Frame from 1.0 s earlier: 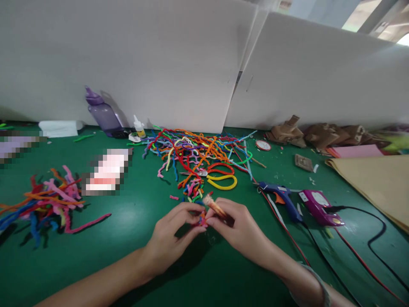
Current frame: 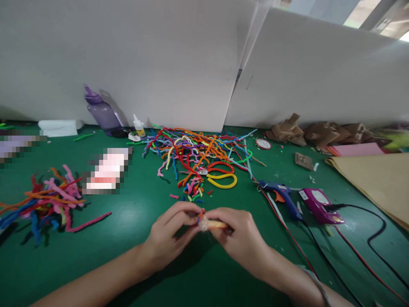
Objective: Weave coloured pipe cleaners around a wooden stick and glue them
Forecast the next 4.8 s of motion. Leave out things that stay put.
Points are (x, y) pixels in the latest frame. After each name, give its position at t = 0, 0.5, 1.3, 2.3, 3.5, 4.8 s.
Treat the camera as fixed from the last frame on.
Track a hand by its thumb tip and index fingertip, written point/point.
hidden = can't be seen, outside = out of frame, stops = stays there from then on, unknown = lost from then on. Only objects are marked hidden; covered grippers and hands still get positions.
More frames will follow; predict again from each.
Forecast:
wooden stick: (215, 225) (221, 207) (221, 209) (221, 210) (219, 200) (222, 198)
multicoloured woven pipe cleaner piece: (201, 218) (202, 212) (207, 215) (204, 219) (202, 227) (206, 213)
left hand: (197, 223)/(198, 225) (201, 218)/(200, 211) (196, 220)/(207, 214) (200, 215)/(209, 215) (208, 225)/(202, 227) (202, 215)/(201, 214)
right hand: (211, 225)/(202, 223) (204, 216)/(207, 221) (204, 219)/(214, 221) (204, 223)/(205, 222) (206, 219)/(210, 224) (213, 211)/(208, 210)

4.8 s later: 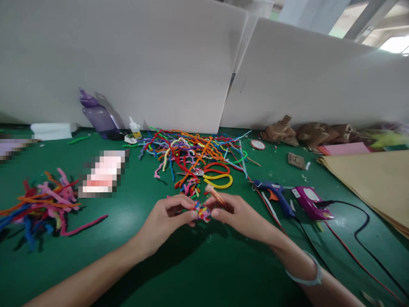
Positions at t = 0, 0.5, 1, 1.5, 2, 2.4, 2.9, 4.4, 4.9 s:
wooden stick: (217, 197) (224, 201) (224, 195) (222, 196) (229, 208) (224, 211) (219, 205) (229, 210) (220, 200)
multicoloured woven pipe cleaner piece: (202, 212) (201, 212) (201, 220) (201, 218) (203, 233) (203, 245) (204, 223) (204, 224) (201, 219)
left hand: (198, 214)/(197, 214) (190, 217)/(194, 219) (190, 221)/(197, 223) (190, 224)/(196, 226) (197, 231)/(199, 231) (196, 241)/(198, 239) (191, 222)/(199, 225) (197, 227)/(199, 225) (199, 231)/(195, 210)
right hand: (208, 210)/(204, 209) (203, 219)/(200, 201) (202, 220)/(211, 220) (201, 216)/(208, 218) (209, 242)/(207, 222) (207, 253)/(207, 243) (207, 233)/(203, 214) (198, 231)/(199, 221) (200, 222)/(199, 213)

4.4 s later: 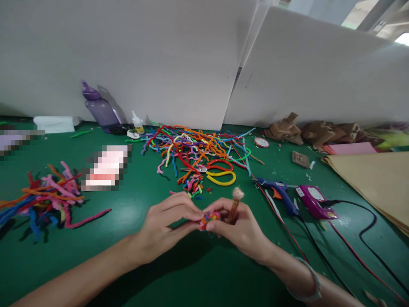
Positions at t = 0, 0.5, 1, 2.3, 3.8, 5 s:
wooden stick: (235, 206) (225, 197) (229, 203) (215, 240) (219, 198) (221, 225)
multicoloured woven pipe cleaner piece: (209, 220) (206, 215) (203, 211) (207, 226) (201, 224) (205, 218)
left hand: (202, 223)/(204, 221) (203, 226)/(200, 206) (203, 217)/(202, 209) (204, 227)/(203, 229) (202, 214)/(200, 224) (205, 220)/(203, 219)
right hand: (203, 227)/(203, 217) (205, 218)/(203, 209) (207, 215)/(209, 210) (214, 221)/(207, 224) (204, 217)/(209, 224) (217, 215)/(213, 220)

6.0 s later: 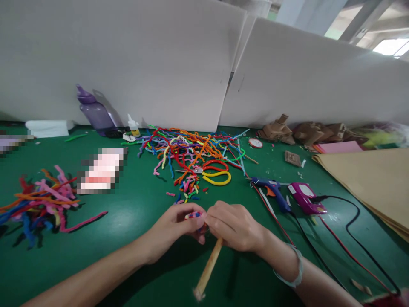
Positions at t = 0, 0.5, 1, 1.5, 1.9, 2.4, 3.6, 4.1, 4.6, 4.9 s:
wooden stick: (210, 267) (221, 197) (221, 208) (204, 234) (208, 243) (196, 241) (200, 236) (201, 235) (200, 242) (203, 244)
multicoloured woven pipe cleaner piece: (197, 220) (193, 215) (198, 211) (197, 214) (196, 220) (197, 209) (201, 214) (202, 217) stops
left hand: (207, 220)/(208, 223) (202, 216)/(203, 218) (205, 222)/(200, 202) (195, 215)/(198, 214) (196, 218)/(196, 221) (202, 219)/(204, 215) (200, 220)/(195, 233) (200, 222)/(196, 234) (201, 226)/(199, 240) (202, 227)/(205, 240)
right hand: (210, 227)/(205, 227) (207, 203)/(210, 218) (205, 212)/(216, 222) (208, 217)/(207, 222) (208, 222)/(206, 231) (204, 220)/(208, 227) (211, 219)/(211, 220) (208, 225)/(204, 209) (207, 222)/(207, 218) (209, 228)/(207, 219)

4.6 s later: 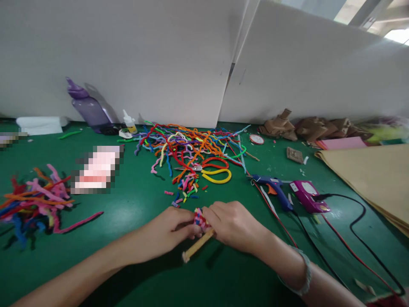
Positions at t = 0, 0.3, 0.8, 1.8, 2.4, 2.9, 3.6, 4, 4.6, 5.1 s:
wooden stick: (199, 244) (202, 245) (207, 229) (208, 203) (208, 221) (209, 198) (209, 203) (205, 208) (205, 212) (210, 201)
multicoloured woven pipe cleaner piece: (201, 221) (200, 220) (202, 210) (198, 214) (194, 213) (192, 209) (195, 214) (196, 222) (195, 223) (195, 218)
left hand: (199, 227)/(197, 242) (200, 229)/(204, 242) (195, 216)/(200, 207) (199, 223)/(205, 212) (194, 219)/(195, 210) (190, 212)/(188, 208) (190, 219)/(198, 207) (193, 223)/(200, 216) (198, 226)/(201, 214) (196, 222)/(197, 211)
right hand: (206, 223)/(206, 219) (208, 229)/(205, 219) (213, 212)/(207, 213) (205, 218)/(206, 224) (205, 224)/(201, 223) (200, 208)/(200, 223) (199, 213)/(202, 223) (195, 218)/(208, 223) (194, 218)/(207, 225) (198, 206)/(204, 222)

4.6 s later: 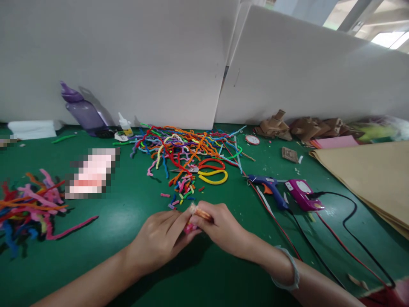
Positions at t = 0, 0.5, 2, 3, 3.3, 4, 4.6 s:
wooden stick: (201, 213) (206, 202) (220, 202) (214, 197) (207, 217) (209, 207) (216, 197)
multicoloured woven pipe cleaner piece: (191, 225) (191, 220) (194, 216) (197, 219) (194, 219) (196, 218) (196, 212)
left hand: (194, 227)/(196, 216) (191, 223)/(193, 212) (194, 215)/(198, 218) (197, 214)/(193, 221) (193, 212)/(189, 220) (197, 212)/(192, 223) (196, 213)/(190, 216)
right hand: (190, 219)/(203, 226) (194, 208)/(201, 224) (197, 214)/(201, 217) (204, 208)/(203, 211) (198, 230)/(188, 205) (200, 224)/(194, 212) (197, 217)/(195, 206)

